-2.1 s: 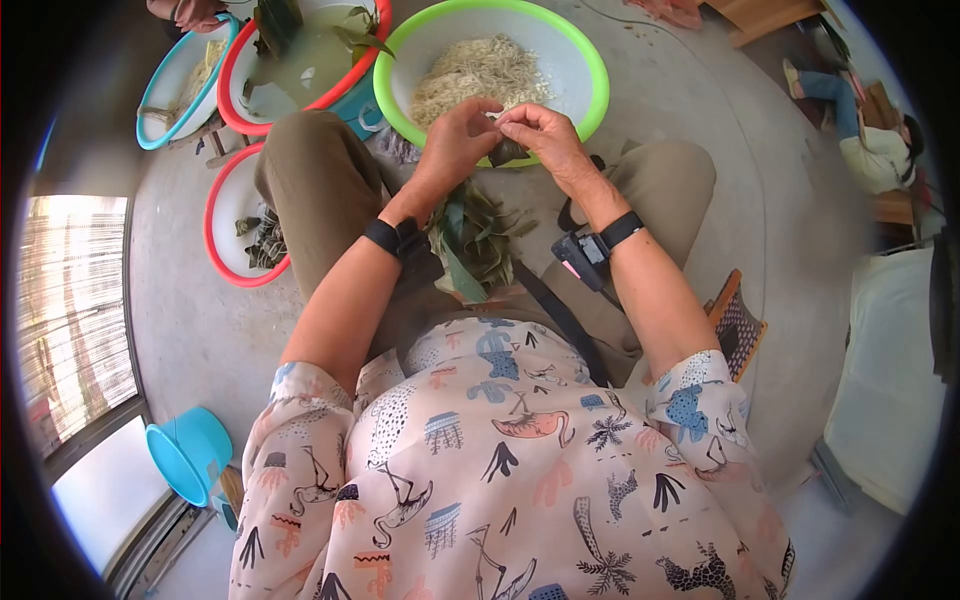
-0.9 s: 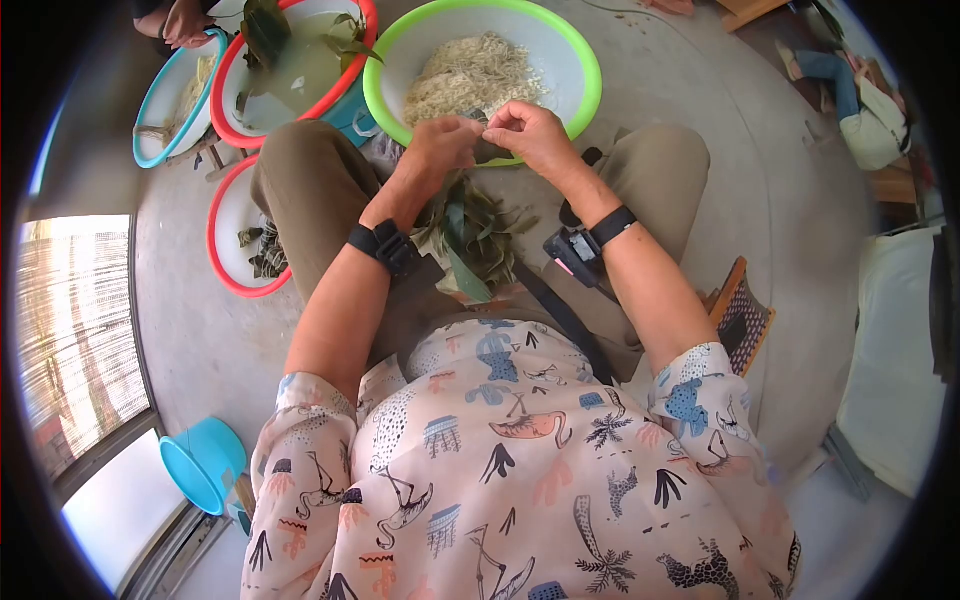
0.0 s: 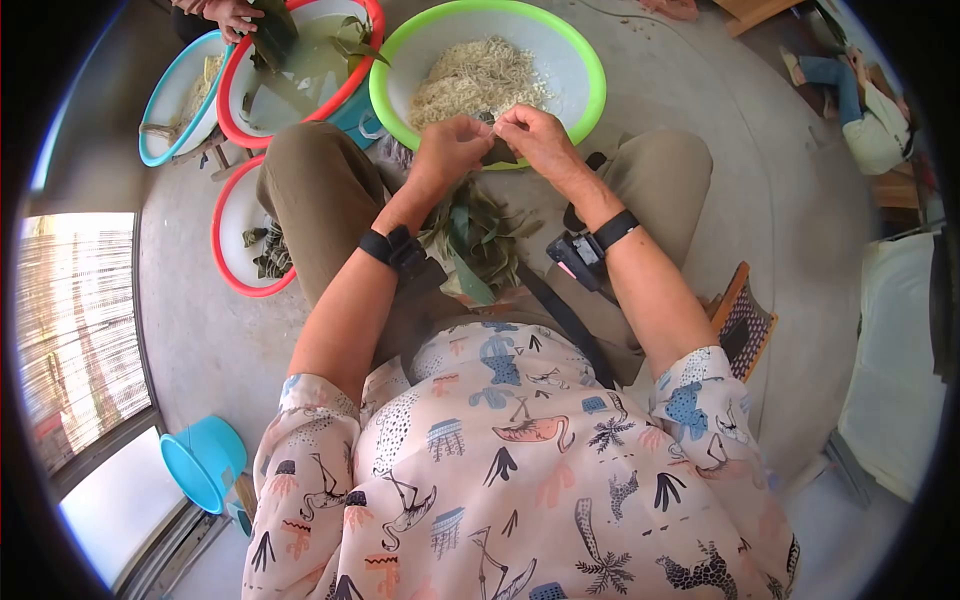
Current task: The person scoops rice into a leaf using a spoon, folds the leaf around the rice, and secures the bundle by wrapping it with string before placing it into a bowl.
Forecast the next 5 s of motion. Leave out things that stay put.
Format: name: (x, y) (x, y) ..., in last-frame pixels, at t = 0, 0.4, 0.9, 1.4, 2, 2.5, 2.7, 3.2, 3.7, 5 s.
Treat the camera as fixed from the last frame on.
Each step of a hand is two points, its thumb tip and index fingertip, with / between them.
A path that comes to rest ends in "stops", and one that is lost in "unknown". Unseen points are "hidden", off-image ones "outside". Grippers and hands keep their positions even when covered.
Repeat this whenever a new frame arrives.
leaf-wrapped rice bundle tied with string: (497, 144) (499, 145) (505, 144) (501, 140) (490, 141) (488, 141) (485, 139) (483, 135) (486, 137) (503, 113)
left hand: (490, 140)/(489, 139) (487, 136)/(481, 128) (493, 133)/(496, 123) (493, 133)/(488, 123) (485, 129)/(481, 136) (476, 141)/(475, 139) (473, 141)/(472, 138) (469, 140)/(466, 141) (465, 146)/(463, 146) (496, 129)/(483, 110)
right hand: (499, 127)/(499, 132) (498, 122)/(500, 131) (501, 116)/(503, 131) (503, 112)/(503, 124) (494, 133)/(498, 131) (499, 136)/(500, 137) (499, 138)/(501, 138) (500, 131)/(503, 130) (506, 126)/(508, 127) (501, 113)/(504, 99)

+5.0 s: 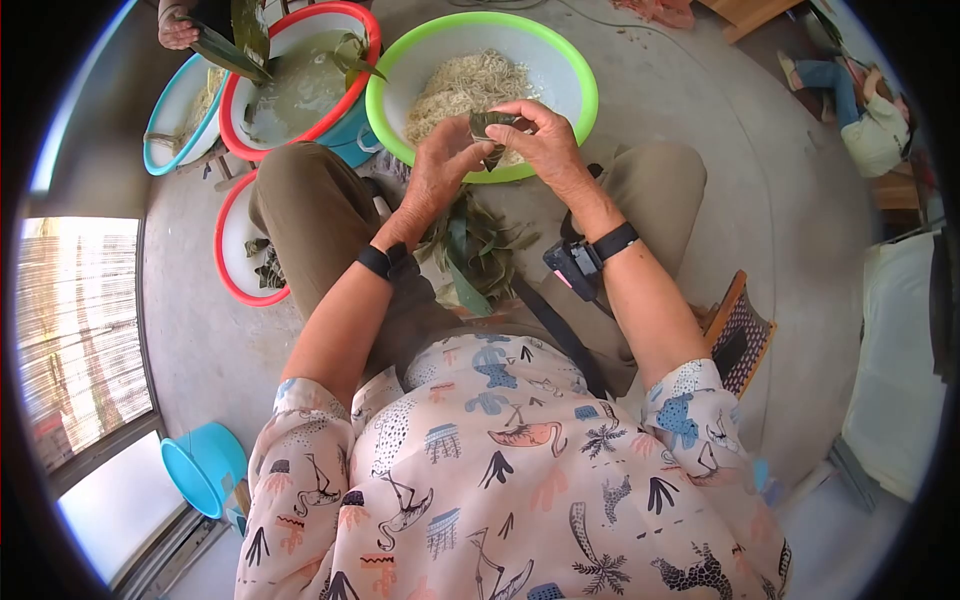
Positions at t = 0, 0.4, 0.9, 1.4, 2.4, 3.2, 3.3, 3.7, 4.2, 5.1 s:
leaf-wrapped rice bundle tied with string: (494, 130) (484, 120) (230, 169) hidden hidden hidden hidden hidden hidden hidden
left hand: (487, 147)/(475, 128) (482, 135)/(468, 119) (227, 159)/(229, 171) (271, 62)/(280, 61) (472, 78)/(468, 66) (467, 88)/(464, 87) stops
right hand: (492, 132)/(495, 117) (492, 122)/(494, 102) (524, 68)/(521, 59) (528, 48)/(513, 64) (481, 79)/(479, 70) (478, 90)/(478, 89) stops

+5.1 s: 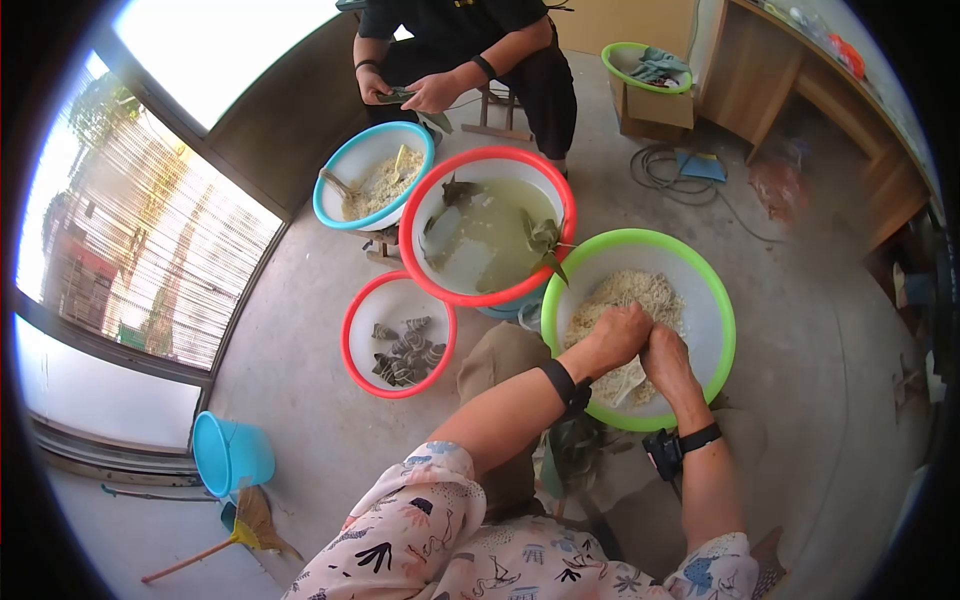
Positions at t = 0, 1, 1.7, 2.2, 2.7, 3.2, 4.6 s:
left hand: (636, 332)/(633, 330) (633, 334)/(634, 332) (639, 337)/(636, 335) (639, 338)/(638, 335) (636, 339)/(636, 337) (633, 340)/(634, 339) (561, 240)/(557, 229)
right hand: (645, 342)/(646, 342) (645, 348)/(643, 348) (641, 349)/(642, 350) (641, 352)/(641, 353) (642, 355)/(641, 358) (641, 357)/(640, 361) (642, 355)/(642, 353)

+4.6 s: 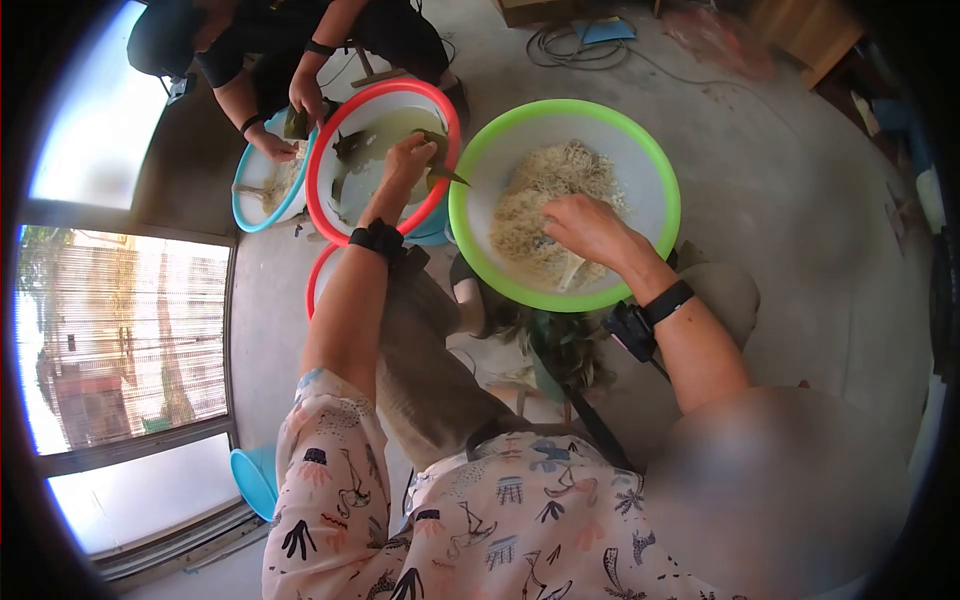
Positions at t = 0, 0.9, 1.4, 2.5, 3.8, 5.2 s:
large green bamboo leaf: hidden hidden (401, 159) (408, 185) (416, 180) (310, 131)
left hand: (436, 145)/(433, 136) (431, 164)/(427, 162) (367, 143)/(370, 142) (432, 156)/(434, 159) (414, 168)/(417, 165) (296, 146)/(293, 128)
right hand: (555, 227)/(558, 225) (547, 235)/(553, 233) (543, 239)/(551, 236) (538, 243)/(544, 239) (537, 246)/(535, 235) (543, 250)/(548, 246)

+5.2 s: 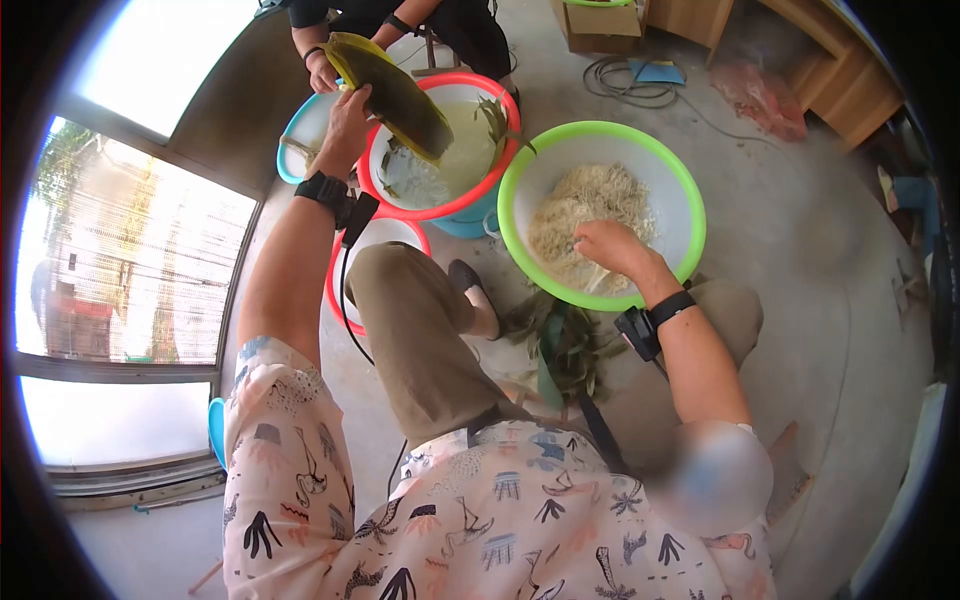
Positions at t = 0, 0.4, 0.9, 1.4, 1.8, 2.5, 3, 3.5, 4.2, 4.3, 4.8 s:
large green bamboo leaf: (390, 94) (386, 95) (384, 93) (379, 96) (477, 85) (566, 170) (606, 192) (620, 211) (588, 218) stops
left hand: (374, 105)/(375, 88) (361, 83)/(367, 75) (352, 82)/(361, 75) (353, 82)/(362, 77) (434, 52)/(456, 45) (552, 145)/(561, 141) (573, 151)/(581, 150) (595, 237)/(607, 239) (573, 184)/(580, 173) (574, 184)/(580, 173) (581, 187)/(588, 173)
right hand: (580, 247)/(585, 246) (581, 248)/(583, 244) (581, 248)/(586, 245) (589, 251)/(589, 249) (608, 193)/(616, 160) (595, 196)/(595, 168) (626, 188)/(611, 177) (647, 179)/(638, 169) (602, 187)/(589, 189) (604, 187)/(591, 190) (605, 190)/(597, 196)

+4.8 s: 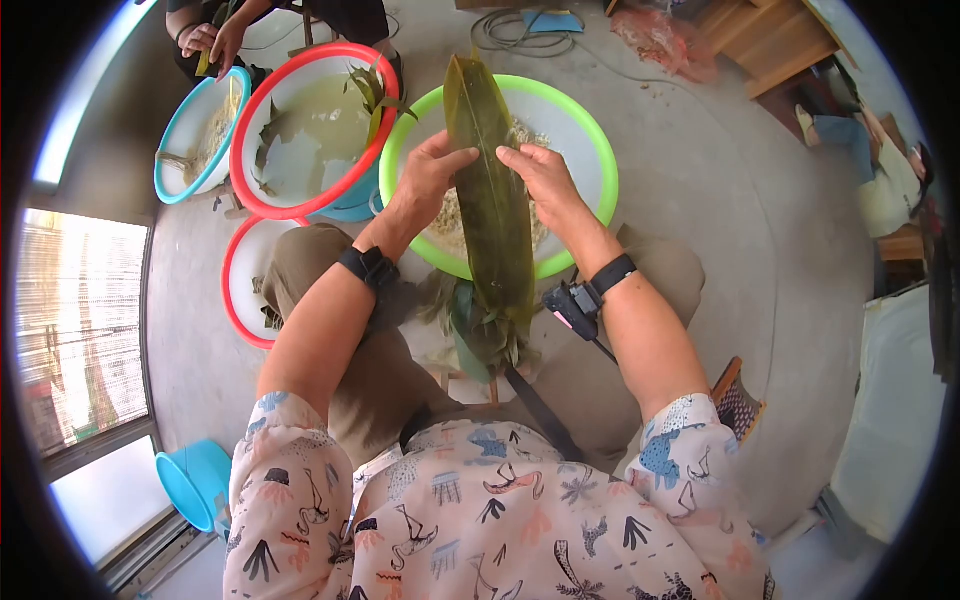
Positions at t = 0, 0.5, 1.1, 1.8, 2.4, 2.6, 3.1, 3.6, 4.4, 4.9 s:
large green bamboo leaf: (492, 187) (494, 228) (492, 231) (496, 235) (495, 236) (497, 232) (501, 230) (495, 236) (489, 232) (486, 236)
left hand: (473, 152)/(481, 134) (468, 159)/(475, 154) (467, 166)/(470, 170) (479, 156)/(485, 148) (480, 164)/(482, 162) (472, 149)/(480, 161) (479, 168)/(473, 181) (485, 181)/(485, 187) (485, 171)/(469, 162) (478, 157)/(474, 161)
right hand: (503, 151)/(493, 159) (510, 155)/(494, 159) (511, 143)/(494, 158) (499, 165)/(496, 161) (494, 169)/(494, 160) (501, 164)/(500, 162) (514, 151)/(509, 154) (506, 155)/(505, 157) (507, 158)/(505, 158) (500, 163)/(499, 165)

